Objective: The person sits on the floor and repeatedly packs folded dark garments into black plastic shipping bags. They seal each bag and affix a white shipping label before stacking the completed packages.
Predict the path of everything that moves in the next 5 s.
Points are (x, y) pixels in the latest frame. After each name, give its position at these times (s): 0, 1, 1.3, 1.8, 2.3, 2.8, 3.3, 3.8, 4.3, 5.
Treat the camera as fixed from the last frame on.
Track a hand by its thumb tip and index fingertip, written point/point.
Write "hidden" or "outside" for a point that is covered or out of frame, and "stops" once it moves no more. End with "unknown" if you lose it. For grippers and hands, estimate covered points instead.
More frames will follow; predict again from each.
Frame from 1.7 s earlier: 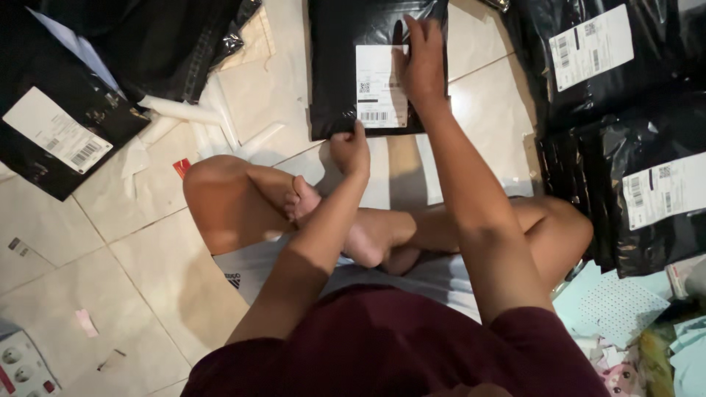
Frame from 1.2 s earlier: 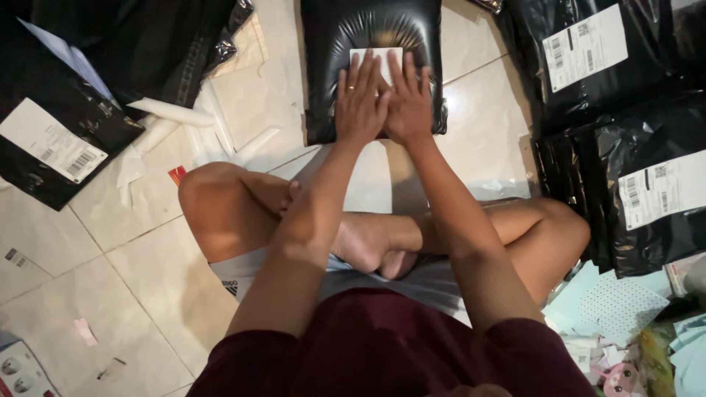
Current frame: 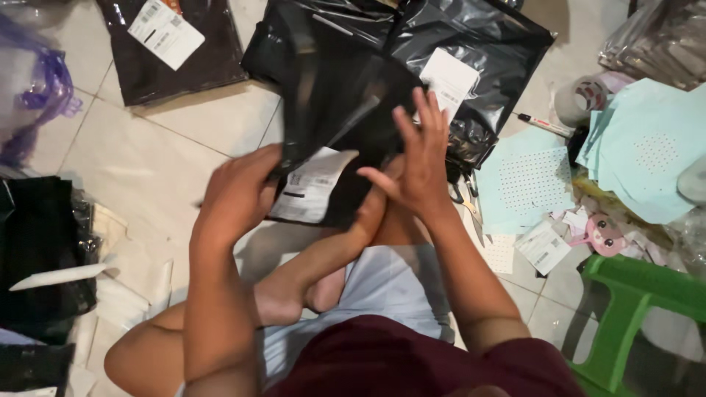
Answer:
black shipping bag with white label: (331, 127) (486, 71) (488, 70) (448, 66) stops
folded dark garment in clear plastic: (176, 39) (176, 39) (176, 39) (176, 39) (186, 62) (206, 153) (243, 192) (231, 190) (241, 188) (238, 175)
white shipping label: (167, 33) (167, 33) (167, 33) (167, 33) (178, 48) (185, 179) (216, 218) (279, 135) (287, 140) (287, 140)
left hand: (278, 178)/(287, 158) (418, 73)/(399, 57) (401, 84)/(387, 68) (226, 194)/(221, 187) (215, 189)/(211, 183) (154, 229)/(177, 212) (238, 260)/(233, 265) (213, 254)/(184, 249) (217, 198)/(189, 181) (227, 238)/(206, 250)
right hand: (363, 169)/(403, 110) (520, 97)/(524, 93) (520, 101)/(543, 100) (244, 124)/(236, 100) (170, 96)/(162, 67) (229, 198)/(209, 188) (233, 232)/(225, 200) (263, 168)/(286, 126) (219, 188)/(211, 158) (274, 171)/(279, 149)

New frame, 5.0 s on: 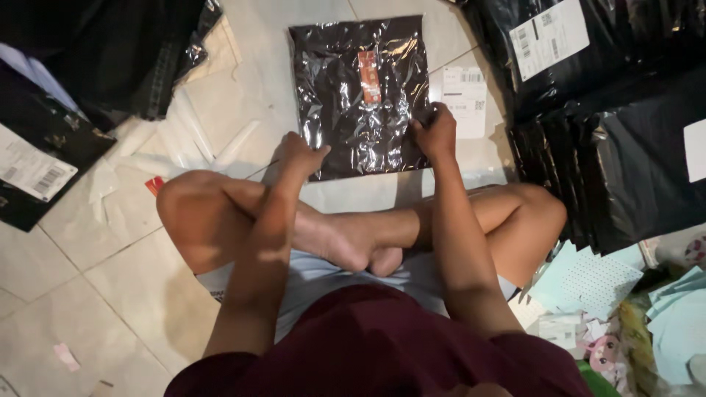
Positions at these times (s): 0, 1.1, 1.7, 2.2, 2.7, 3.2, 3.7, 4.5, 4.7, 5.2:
black plastic shipping bag: hidden hidden hidden hidden (148, 39) (126, 58) (116, 62) (121, 61) (124, 64) (143, 67)
folded dark garment in clear plastic: (361, 97) (319, 85) (319, 103) (313, 106) (309, 106) (309, 104) (306, 102) (318, 102) (320, 104) (338, 85)
left hand: (327, 149)/(298, 145) (254, 137)/(247, 123) unknown
right hand: (412, 123)/(431, 108) (331, 130)/(325, 109) (323, 129)/(307, 115) (319, 131)/(301, 117) (321, 136)/(302, 119) (323, 137)/(306, 119) (324, 137)/(308, 121) (333, 142)/(321, 125) (335, 142)/(322, 124) (364, 135)/(352, 114)

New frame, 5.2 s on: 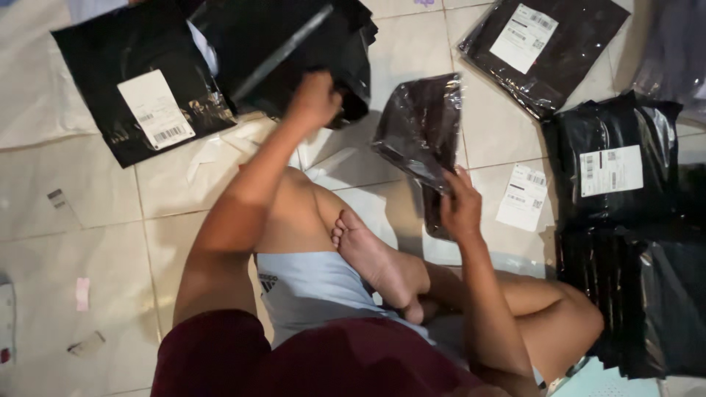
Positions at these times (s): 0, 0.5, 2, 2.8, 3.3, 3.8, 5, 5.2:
black plastic shipping bag: (298, 66) (317, 102) (435, 98) (424, 121) (418, 119) (412, 123) stops
folded dark garment in clear plastic: (427, 141) (454, 145) (426, 194) (434, 203) (391, 188) (384, 193) hidden hidden
left hand: (335, 100)/(331, 97) (350, 124)/(348, 123) (417, 163)/(390, 126) (404, 216)/(407, 209) (400, 210)/(396, 200) (398, 222)/(397, 217) (354, 163)/(349, 162) (351, 168)/(345, 169)
right hand: (450, 190)/(448, 169) (467, 195)/(468, 176) (434, 178)/(439, 180) (415, 221)/(428, 185) (409, 201)/(414, 178) (409, 202)/(414, 177) (463, 162)/(468, 161) (407, 162)/(410, 159)

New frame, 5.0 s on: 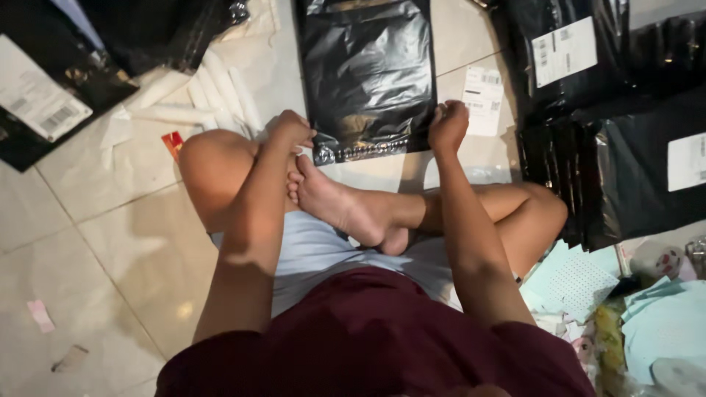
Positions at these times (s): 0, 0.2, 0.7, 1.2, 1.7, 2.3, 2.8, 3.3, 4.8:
black plastic shipping bag: (370, 72) (369, 74) (367, 74) (366, 74) (365, 74) (366, 77) (366, 78) (373, 81) (384, 61)
left hand: (315, 132)/(310, 132) (314, 138)/(308, 140) (313, 145)/(302, 137) (313, 140)/(302, 132) (311, 144)/(302, 136) (306, 136)/(301, 129) (298, 118)/(295, 107) (320, 136)/(322, 135) (347, 126)/(356, 110)
right hand: (435, 108)/(439, 105) (373, 122)/(376, 118) (323, 156)/(320, 149) (322, 153)/(321, 150) (323, 155)/(320, 144) (434, 152)/(432, 147) (511, 166)/(520, 154) (442, 151)/(437, 147) (391, 146)/(394, 116)

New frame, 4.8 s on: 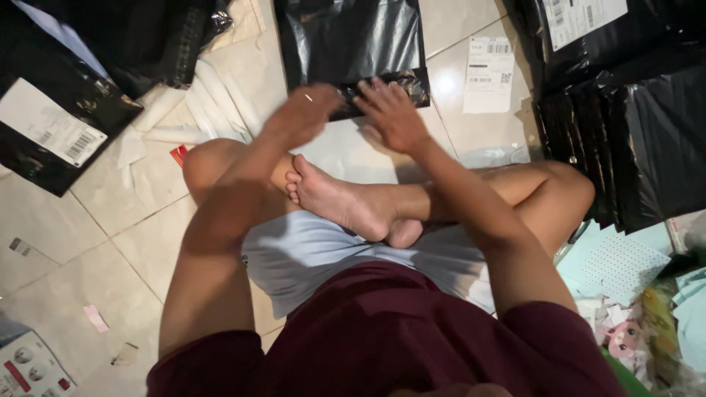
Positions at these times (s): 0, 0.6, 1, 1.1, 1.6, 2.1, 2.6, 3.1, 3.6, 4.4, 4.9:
black plastic shipping bag: (353, 44) (348, 44) (342, 37) (342, 37) (342, 37) (342, 37) (342, 37) (342, 37) (342, 37) (342, 37) (345, 31)
white shipping label: (489, 74) (489, 70) (472, 79) (458, 80) (421, 83) (398, 100) (362, 123) (373, 103) (353, 165) (344, 65) (344, 59)
white label backing paper: hidden hidden hidden hidden hidden hidden (358, 112) (231, 116) (159, 143) stops
left hand: (323, 117)/(328, 99) (306, 92)/(294, 69) (339, 125)/(337, 115) (359, 134)/(355, 122) (374, 122)/(380, 119) (372, 122)/(378, 120) (374, 127)/(374, 127) (195, 147)/(188, 145) (301, 83)/(320, 84) (333, 95)/(330, 101) (330, 97)/(321, 103)
right hand: (368, 129)/(366, 99) (468, 87)/(502, 79) (456, 95)/(495, 83) (452, 90)/(480, 74) (416, 102)/(433, 90) (403, 112)/(433, 88) (379, 127)/(378, 122) (429, 98)/(425, 100) (377, 139)/(376, 128) (350, 23)/(350, 20) (322, 85)/(316, 45)

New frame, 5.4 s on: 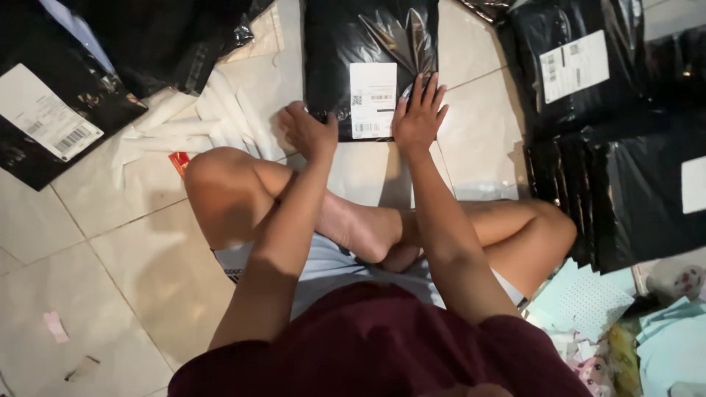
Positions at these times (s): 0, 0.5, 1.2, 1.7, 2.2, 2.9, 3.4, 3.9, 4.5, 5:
black plastic shipping bag: (371, 61) (361, 70) (646, 160) outside outside outside stops
white shipping label: (373, 100) (366, 115) outside (693, 243) outside (705, 244) stops
folded dark garment in clear plastic: (485, 8) (485, 8) (485, 8) (485, 8) (485, 8) outside outside (407, 68) (400, 84) (398, 76)
white shipping label: hidden hidden outside outside outside outside outside (390, 99) (384, 107) (433, 98)
left hand: (332, 118)/(307, 110) (336, 121)/(324, 120) outside (633, 184)/(641, 169) (546, 181)/(556, 167) (422, 142)/(423, 135) (416, 128)/(412, 125) (374, 126)/(374, 128) (378, 136)/(359, 131) (372, 136)/(351, 135)
right hand: (400, 100)/(421, 76) (376, 168)/(402, 130) outside (681, 268)/(704, 243) (623, 242)/(670, 222) outside (441, 11)/(441, 6) (391, 145)/(394, 137) (380, 162)/(386, 125) (452, 142)/(456, 117)

